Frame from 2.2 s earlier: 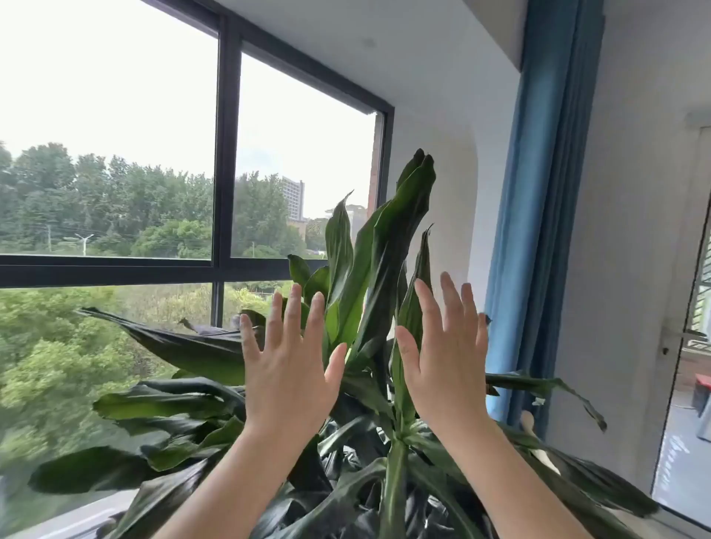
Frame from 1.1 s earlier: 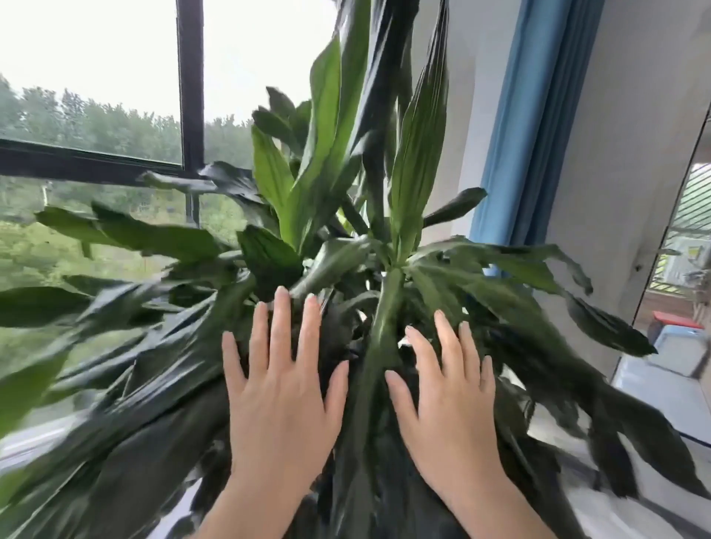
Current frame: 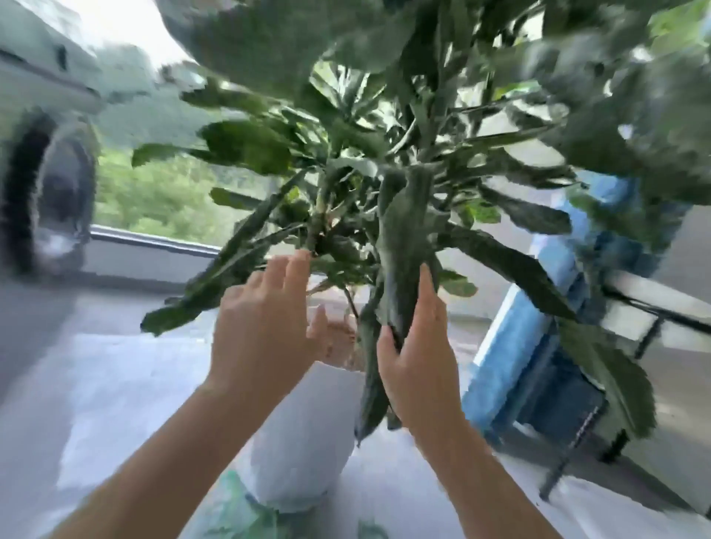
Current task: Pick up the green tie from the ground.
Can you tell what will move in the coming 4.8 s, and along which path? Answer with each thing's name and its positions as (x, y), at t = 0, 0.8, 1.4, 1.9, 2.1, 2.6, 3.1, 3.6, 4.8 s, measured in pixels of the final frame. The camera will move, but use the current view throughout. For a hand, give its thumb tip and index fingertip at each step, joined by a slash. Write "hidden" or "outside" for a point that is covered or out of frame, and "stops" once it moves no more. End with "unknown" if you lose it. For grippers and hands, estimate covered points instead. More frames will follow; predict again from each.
long green plant tie: hidden outside outside outside outside outside outside (269, 517) outside
left hand: (314, 311)/(295, 262) (352, 393)/(345, 373) (275, 491)/(270, 491) outside outside outside (252, 530)/(244, 535) (232, 475)/(232, 493) outside
right hand: (383, 324)/(422, 262) (408, 415)/(409, 381) (322, 495)/(320, 476) outside outside outside outside outside outside

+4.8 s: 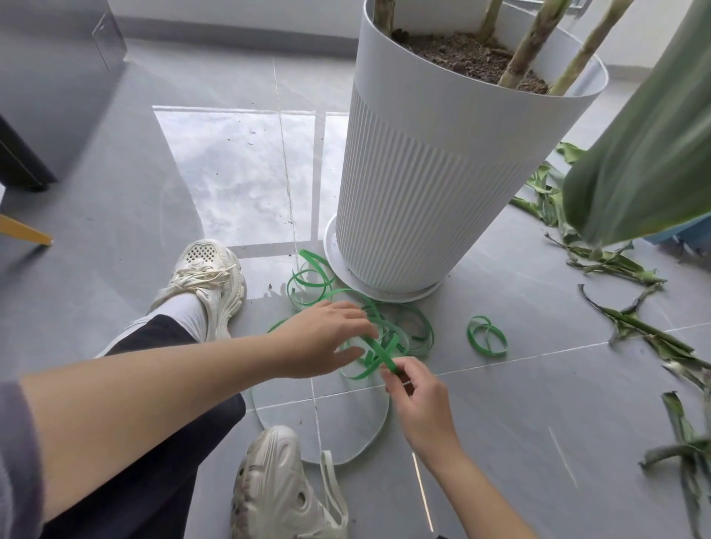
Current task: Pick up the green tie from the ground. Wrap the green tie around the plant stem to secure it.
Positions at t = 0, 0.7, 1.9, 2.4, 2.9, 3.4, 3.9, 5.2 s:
long green plant tie: (372, 347) (367, 337) (364, 169) (386, 215) (327, 120) (357, 132) (361, 84) (384, 98)
left hand: (366, 350)/(371, 339) (351, 329)/(364, 291) (337, 169)/(324, 194) (377, 171)/(365, 192) outside outside outside (382, 67)/(396, 72)
right hand: (384, 369)/(381, 374) (399, 359)/(398, 361) (431, 80)/(411, 85) (437, 98)/(436, 108) (593, 65)/(581, 47) outside outside (587, 57)/(543, 65)

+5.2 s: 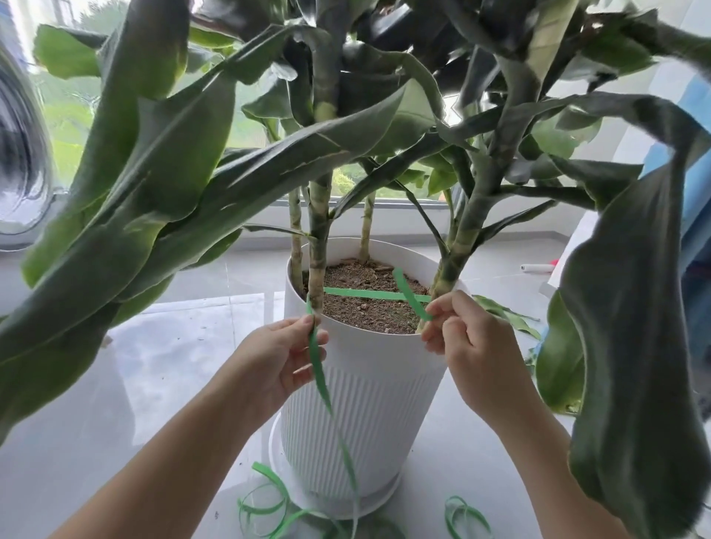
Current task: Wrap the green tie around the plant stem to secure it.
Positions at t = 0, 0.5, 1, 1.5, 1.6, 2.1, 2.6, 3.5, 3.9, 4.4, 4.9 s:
long green plant tie: (318, 350) (356, 326) (364, 323) (378, 329) (378, 328) (387, 310) (382, 312) (407, 313) (400, 311) (386, 310) (392, 307)
left hand: (315, 320)/(325, 325) (350, 325)/(360, 323) (353, 321)/(362, 318) (381, 295)/(386, 287) (380, 292)/(378, 293) (367, 289)/(369, 296) (358, 295)/(361, 303) (374, 297)/(370, 308) (358, 306)/(360, 301) (326, 319)/(313, 346) (401, 398)/(379, 425)
right hand: (449, 314)/(424, 320) (405, 308)/(407, 315) (405, 308)/(404, 313) (407, 310)/(405, 318) (404, 311)/(403, 315) (391, 326)/(397, 316) (393, 313)/(397, 311) (455, 321)/(458, 310) (446, 301)/(453, 303) (445, 299)/(446, 300) (452, 300)/(437, 297)

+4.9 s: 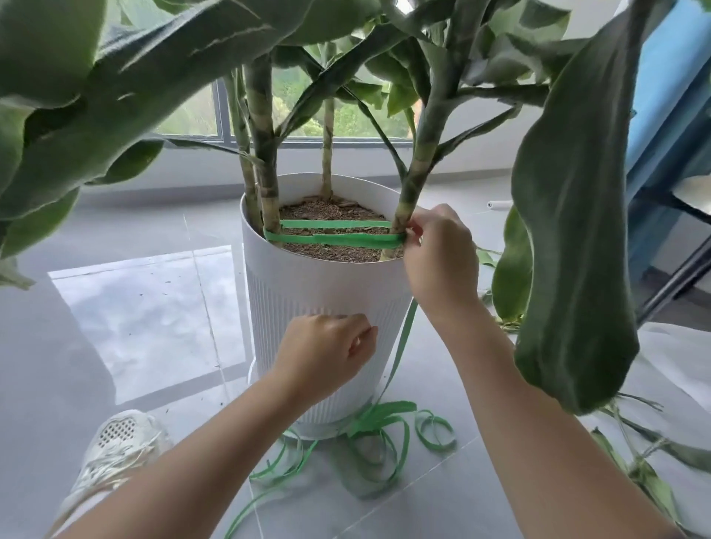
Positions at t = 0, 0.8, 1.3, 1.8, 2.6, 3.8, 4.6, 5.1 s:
left hand: (367, 325)/(346, 350) (360, 441)/(360, 431) (320, 442)/(339, 401) (301, 459)/(316, 440) (334, 393)/(342, 401) (343, 299)/(338, 294) (350, 304)/(340, 289) (340, 273)/(335, 269)
right hand: (415, 227)/(400, 226) (413, 227)/(402, 229) (417, 229)/(403, 228) (415, 231)/(401, 223) (419, 234)/(402, 231) (404, 232)/(395, 229) (364, 242)/(374, 230) (373, 228)/(382, 234)

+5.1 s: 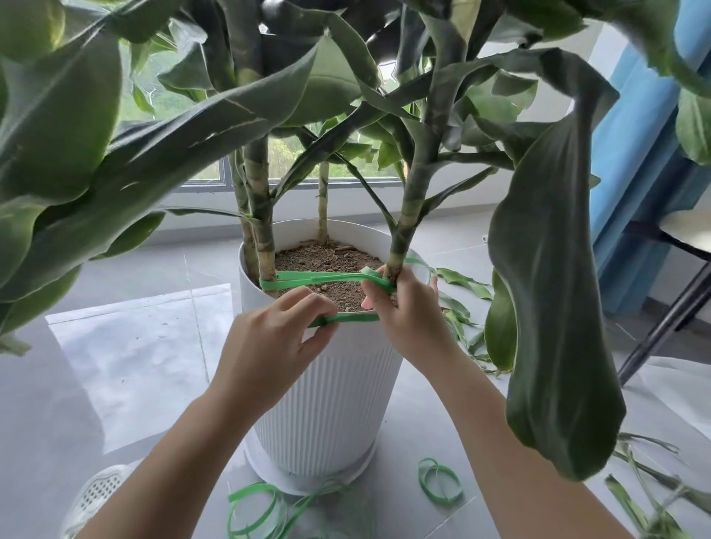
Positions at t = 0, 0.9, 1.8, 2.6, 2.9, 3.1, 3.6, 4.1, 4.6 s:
long green plant tie: (339, 280) (334, 280) (335, 278) (328, 276) (314, 280) (314, 280) (309, 279) (306, 275) (304, 281)
left hand: (334, 322)/(329, 319) (305, 241)/(308, 237) (339, 274)/(324, 280) (254, 252)/(247, 260) (238, 277)/(225, 292) (252, 290)/(227, 314) (218, 262)/(208, 279) (189, 262)/(161, 279) (200, 336)/(181, 363)

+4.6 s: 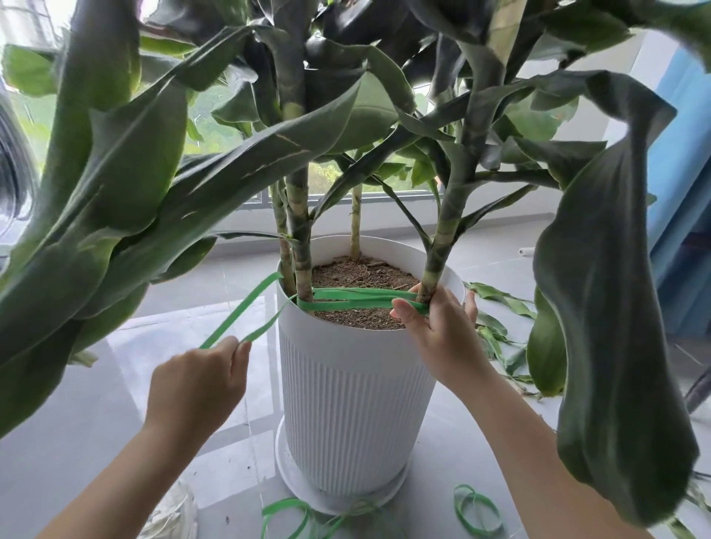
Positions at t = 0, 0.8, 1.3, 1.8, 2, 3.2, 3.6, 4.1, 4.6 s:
long green plant tie: (339, 298) (346, 297) (342, 299) (352, 301) (359, 300) (396, 305) (402, 306) stops
left hand: (241, 350)/(222, 376) (274, 285)/(277, 290) (269, 289)/(275, 290) (314, 320)/(302, 334) (336, 314)/(321, 329) (380, 301)/(381, 309) (380, 297)/(384, 310) (378, 297)/(389, 312) (374, 299)/(385, 317)
right hand: (399, 297)/(411, 296) (397, 297)/(411, 297) (399, 295)/(410, 302) (402, 295)/(411, 304) (401, 293)/(411, 304) (423, 307)/(413, 316) (417, 317)/(399, 330) (431, 316)/(428, 322) (437, 320)/(435, 314)

